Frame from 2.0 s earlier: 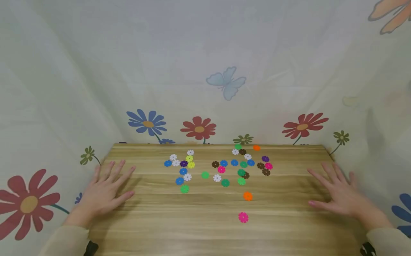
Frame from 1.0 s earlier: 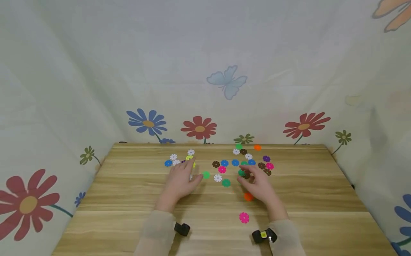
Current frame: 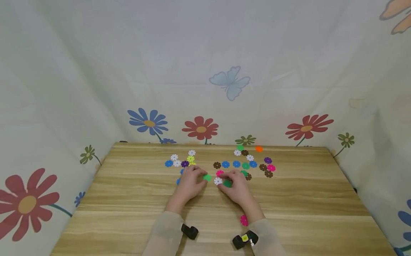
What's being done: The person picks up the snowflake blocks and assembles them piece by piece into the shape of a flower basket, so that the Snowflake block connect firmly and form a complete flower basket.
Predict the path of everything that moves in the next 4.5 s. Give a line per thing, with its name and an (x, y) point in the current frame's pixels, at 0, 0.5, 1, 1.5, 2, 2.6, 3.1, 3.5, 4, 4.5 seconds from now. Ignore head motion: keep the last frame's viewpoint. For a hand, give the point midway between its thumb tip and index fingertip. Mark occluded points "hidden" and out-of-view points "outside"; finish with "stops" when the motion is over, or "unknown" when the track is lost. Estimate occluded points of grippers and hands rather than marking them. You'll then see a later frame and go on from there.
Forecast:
light green snowflake block: (207, 178) (208, 179) (208, 179) (211, 179) (217, 175) (220, 178) (221, 180) (222, 178) (230, 171) (232, 170)
white snowflake block: (218, 181) (218, 181) (219, 182) (222, 178) (226, 174) (226, 175) (226, 178) (227, 177) (236, 170) (235, 175)
left hand: (203, 176) (204, 178) (204, 179) (207, 177) (212, 171) (215, 174) (217, 177) (218, 174) (220, 178) (223, 185)
right hand: (215, 180) (214, 180) (216, 180) (216, 178) (222, 174) (222, 176) (222, 177) (222, 177) (230, 170) (232, 170)

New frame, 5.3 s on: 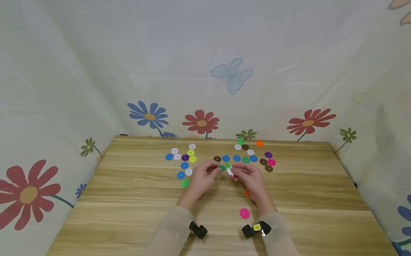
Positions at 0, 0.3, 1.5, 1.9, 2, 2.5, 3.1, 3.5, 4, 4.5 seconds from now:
dark green snowflake block: (222, 168) (224, 169) (227, 171) (226, 170) (229, 168) (230, 165) stops
pink snowflake block: (222, 167) (222, 167) (222, 167) (222, 167) (222, 167) (222, 173) (219, 177) (221, 168) stops
left hand: (218, 167) (219, 168) (222, 170) (220, 169) (215, 168) (217, 173) (216, 176) (216, 166) stops

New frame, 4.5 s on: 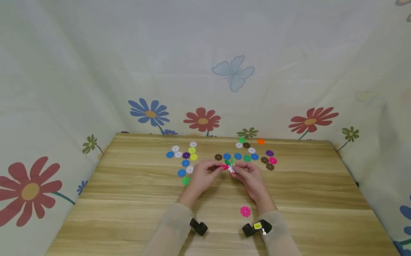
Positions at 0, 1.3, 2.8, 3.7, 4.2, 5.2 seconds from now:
dark green snowflake block: (228, 163) (228, 163) (236, 166) (234, 166) stops
white snowflake block: (189, 169) hidden (210, 163) (220, 166) (221, 167) (222, 170)
left hand: (220, 166) (200, 159) (205, 162) (216, 165) (217, 166) (220, 167)

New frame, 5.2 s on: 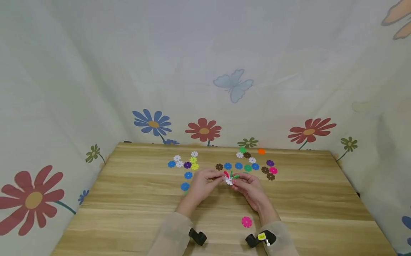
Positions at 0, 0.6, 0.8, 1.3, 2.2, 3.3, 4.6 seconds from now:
light green snowflake block: (232, 175) (245, 178) (246, 180) (246, 179) (240, 181) (238, 183) (241, 180)
white snowflake block: (229, 181) (241, 185) (243, 186) (241, 186) (234, 186) (232, 189) (235, 184)
dark green snowflake block: (236, 177) (248, 183) (251, 184) (249, 184) (243, 185) (241, 187) (244, 185)
pink snowflake block: (227, 174) (240, 177) (241, 177) (242, 178) (235, 179) (233, 181) (237, 178)
white snowflake block: (223, 178) (236, 180) (237, 180) (237, 180) (231, 180) (229, 183) (232, 178)
blue snowflake block: (185, 186) (185, 186) (185, 187) (181, 187) (226, 186) (228, 188) (210, 189)
left hand: (221, 175) (188, 182) (185, 184) (182, 185) (221, 183) (224, 184) (208, 183)
right hand: (227, 177) (240, 183) (240, 183) (240, 184) (234, 183) (231, 185) (235, 183)

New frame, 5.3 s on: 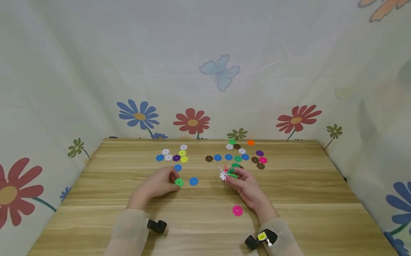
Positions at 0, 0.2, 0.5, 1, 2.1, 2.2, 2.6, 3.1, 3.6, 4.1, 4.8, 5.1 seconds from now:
light green snowflake block: (179, 182) (197, 175) (212, 174) (216, 176) (215, 174) (216, 175) (218, 175) (216, 172) stops
blue snowflake block: (178, 167) (178, 167) (178, 167) (178, 167) (178, 167) (178, 167) (178, 167) (178, 169) (178, 170) (213, 174) (217, 174) (218, 175)
left hand: (177, 181) (192, 174) (207, 173) (210, 175) (211, 172) (212, 173) (213, 174) (195, 166) (176, 168) (209, 172) (213, 174) (214, 174)

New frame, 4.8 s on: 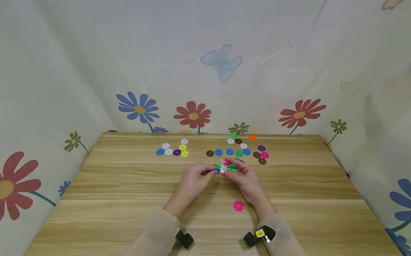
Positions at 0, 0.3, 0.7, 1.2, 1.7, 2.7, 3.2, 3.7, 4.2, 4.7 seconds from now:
light green snowflake block: (231, 166) (231, 168) (229, 172) (232, 171) (232, 170) (231, 169) (231, 169) (231, 170) (230, 171) (227, 177)
dark green snowflake block: (232, 171) (231, 172) (229, 176) (232, 175) (232, 174) (231, 173) (229, 172) (230, 173) (225, 174) (220, 177)
pink snowflake block: (227, 162) (226, 163) (228, 164) (232, 163) (232, 162) (233, 162) (232, 162) (232, 162) (231, 164) (228, 171)
blue snowflake block: (218, 170) (218, 171) (217, 169) (218, 166) (219, 166) (219, 163) stops
blue snowflake block: (160, 151) (160, 151) (160, 151) (161, 152) (163, 156) (219, 167) (219, 167) (219, 167) (217, 165) (215, 166)
left hand: (213, 170) (214, 170) (212, 168) (165, 149) (160, 155) (213, 168) (214, 171) (215, 170) (213, 166) (201, 161)

